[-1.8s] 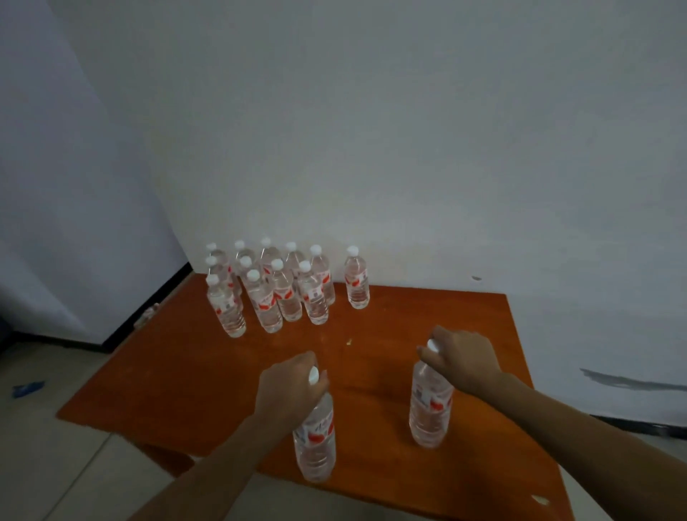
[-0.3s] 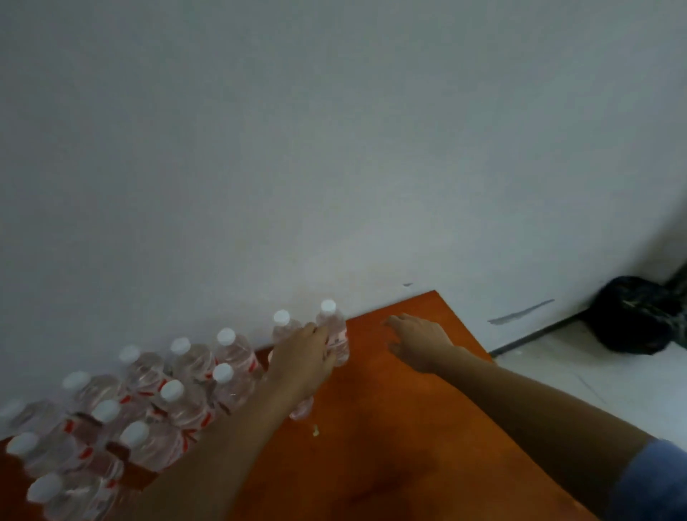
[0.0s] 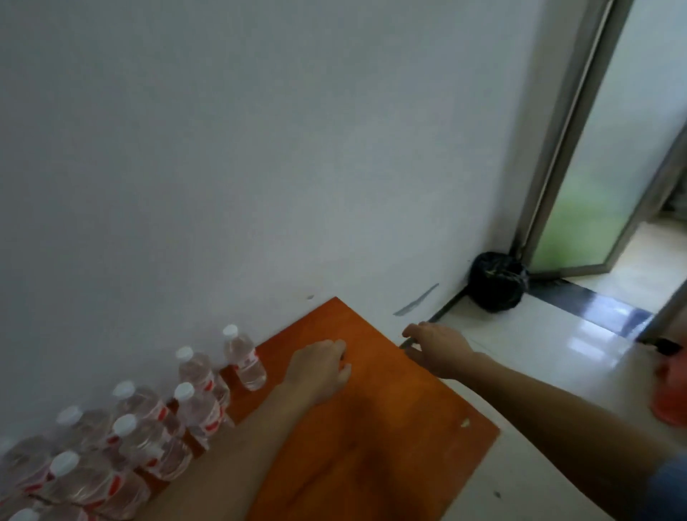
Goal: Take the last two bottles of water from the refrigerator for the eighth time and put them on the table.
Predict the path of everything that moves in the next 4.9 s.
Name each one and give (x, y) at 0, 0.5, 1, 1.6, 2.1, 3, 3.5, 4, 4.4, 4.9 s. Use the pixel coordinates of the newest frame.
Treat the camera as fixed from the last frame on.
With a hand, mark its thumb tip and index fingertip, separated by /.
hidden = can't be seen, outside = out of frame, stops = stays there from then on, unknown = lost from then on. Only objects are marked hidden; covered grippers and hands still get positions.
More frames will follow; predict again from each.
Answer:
left hand: (353, 359)/(344, 354) outside outside outside outside outside outside outside outside outside
right hand: (403, 346)/(402, 331) outside outside unknown

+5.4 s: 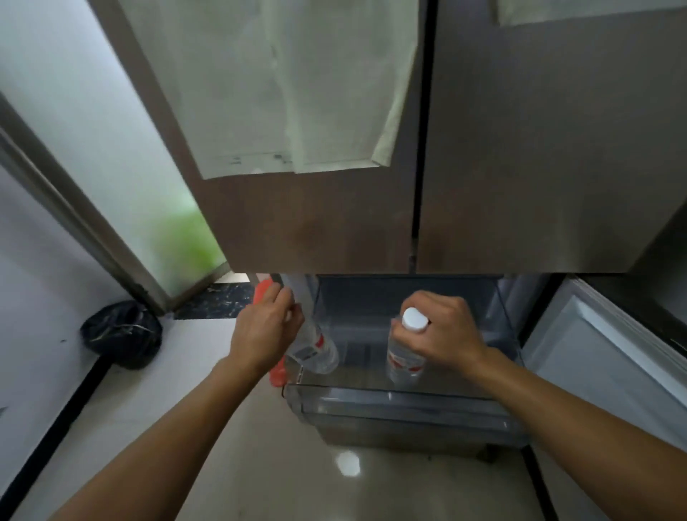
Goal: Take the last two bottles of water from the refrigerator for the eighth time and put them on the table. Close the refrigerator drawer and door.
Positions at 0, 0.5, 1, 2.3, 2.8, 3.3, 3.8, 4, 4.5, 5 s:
clear water bottle with red label: (309, 344) outside hidden hidden hidden hidden hidden hidden hidden hidden
clear water bottle with red label: (407, 350) outside outside hidden hidden hidden hidden hidden hidden hidden
clear plastic refrigerator drawer: (408, 354) (408, 354) (408, 354) (408, 354) (408, 354) (408, 354) (408, 354) (408, 354) (408, 354) (393, 352)
left hand: (297, 311)/(287, 312) outside outside unknown
right hand: (395, 317)/(408, 316) (29, 441)/(69, 424) outside unknown

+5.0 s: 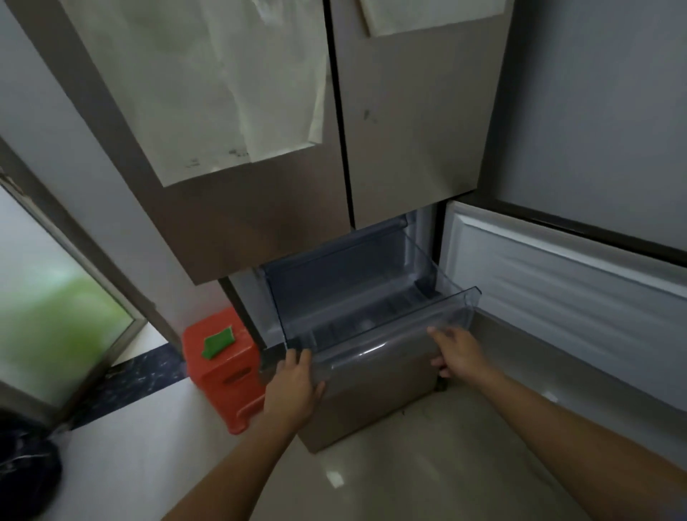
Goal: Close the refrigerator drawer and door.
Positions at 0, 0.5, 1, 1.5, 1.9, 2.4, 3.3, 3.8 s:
clear plastic refrigerator drawer: (360, 306) (356, 287) (347, 280) (341, 282) (340, 276) (329, 270) stops
refrigerator compartment door with white lining: (574, 301) (574, 301) (574, 301) (574, 301) (574, 301) (592, 299) (522, 362) (400, 300)
left hand: (327, 376)/(311, 352) (311, 327)/(293, 323) (298, 288)/(305, 293) (297, 278)/(305, 277) (323, 290)/(323, 299) (385, 314)/(379, 317) (447, 387)/(443, 401) (303, 365)/(294, 359)
right hand: (428, 328)/(436, 331) (411, 287)/(407, 290) (385, 256)/(378, 260) (379, 248)/(373, 250) (389, 251)/(388, 257) (552, 230)/(556, 218) (527, 279)/(534, 301) (391, 315)/(388, 293)

